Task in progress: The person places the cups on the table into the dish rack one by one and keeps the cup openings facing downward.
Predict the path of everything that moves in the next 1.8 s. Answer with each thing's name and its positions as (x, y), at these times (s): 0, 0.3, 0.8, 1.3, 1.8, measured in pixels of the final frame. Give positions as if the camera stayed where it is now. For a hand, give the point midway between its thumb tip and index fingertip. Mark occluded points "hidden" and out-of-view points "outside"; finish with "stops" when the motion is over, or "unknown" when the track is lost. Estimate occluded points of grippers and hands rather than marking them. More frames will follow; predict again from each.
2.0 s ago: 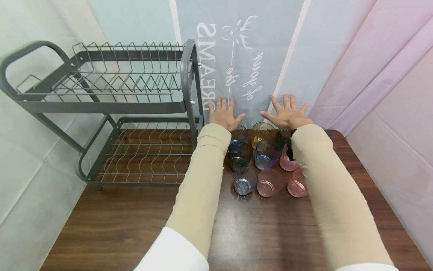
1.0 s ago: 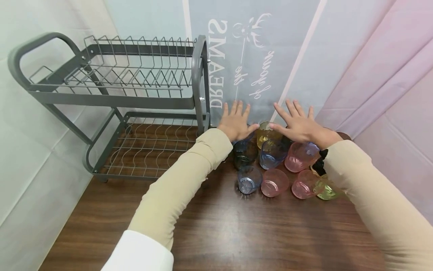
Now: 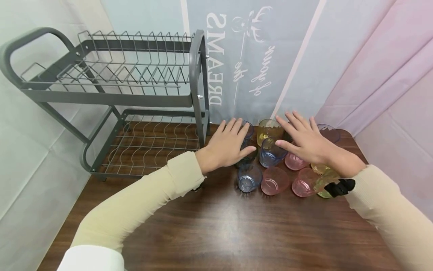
left hand: (256, 135) (252, 146) (242, 163) (258, 170) (278, 178)
right hand: (281, 129) (283, 140) (318, 151) (355, 170) (353, 178)

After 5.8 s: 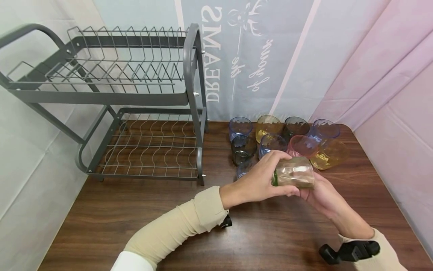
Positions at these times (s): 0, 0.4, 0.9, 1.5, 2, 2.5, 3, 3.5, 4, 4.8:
green glass cup: (294, 173) (286, 169) (275, 170) (258, 176) (239, 175) (208, 172) (170, 161) (162, 143) (169, 128) (188, 113)
left hand: (300, 175) (293, 171) (280, 173) (266, 176) (246, 176) (216, 174) (175, 159) (165, 139) (173, 122) (195, 107)

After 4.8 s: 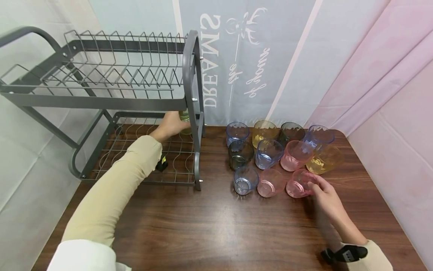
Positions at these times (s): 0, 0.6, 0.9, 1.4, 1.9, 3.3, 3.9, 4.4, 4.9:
pink glass cup: (301, 184) (301, 184) (301, 184) (301, 184) (301, 184) (301, 186) (304, 187) (310, 185) (310, 182)
left hand: (193, 111) (195, 113) (198, 114) (198, 113) (198, 113) (182, 116) (167, 129) (160, 142) (166, 154)
right hand: (312, 179) (313, 179) (313, 179) (312, 178) (312, 179) (312, 181) (318, 181) (323, 179) (324, 176)

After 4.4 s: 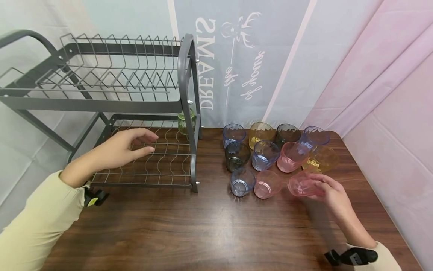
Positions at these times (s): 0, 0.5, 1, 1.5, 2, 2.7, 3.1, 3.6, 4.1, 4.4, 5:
pink glass cup: (305, 185) (304, 182) (297, 182) (284, 185) (268, 190) (258, 192) (254, 193) (253, 192) (254, 189) (252, 189) (238, 188)
left hand: (157, 145) (162, 156) (194, 167) (230, 174) (254, 188) (261, 195) (256, 193) (255, 189) (254, 192) (255, 193) (241, 191)
right hand: (318, 180) (319, 176) (312, 178) (296, 179) (280, 185) (266, 187) (260, 189) (259, 190) (256, 192) (254, 193) (266, 183)

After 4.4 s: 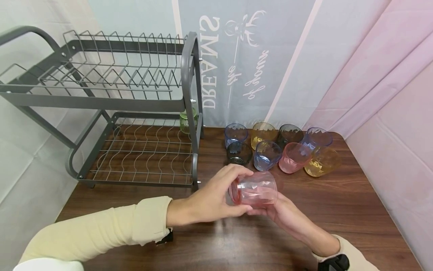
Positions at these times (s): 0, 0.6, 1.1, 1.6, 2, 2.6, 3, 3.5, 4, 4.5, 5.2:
pink glass cup: (254, 190) (240, 188) (228, 184) (212, 178) (195, 178) (156, 156) (149, 143) (156, 129) (163, 124) (166, 122) (169, 122)
left hand: (256, 193) (243, 191) (235, 187) (219, 182) (202, 179) (162, 156) (154, 139) (161, 125) (169, 116) (172, 116) (174, 114)
right hand: (256, 193) (268, 184) (284, 174) (289, 172) (286, 175) (279, 179) (277, 180) stops

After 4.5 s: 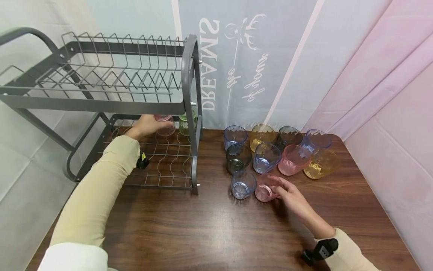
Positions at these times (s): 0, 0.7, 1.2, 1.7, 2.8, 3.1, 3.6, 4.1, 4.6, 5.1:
pink glass cup: (268, 187) (268, 187) (268, 187) (269, 188) (271, 186) (272, 185) (277, 182) (278, 181) (277, 180) (272, 180)
left hand: (171, 118) (173, 116) (171, 117) (159, 114) (148, 137) (151, 144) (159, 151) (166, 158) (182, 165) (215, 170)
right hand: (275, 183) (275, 183) (276, 183) (277, 184) (283, 182) (285, 181) (290, 176) (290, 176) (293, 175) (283, 176)

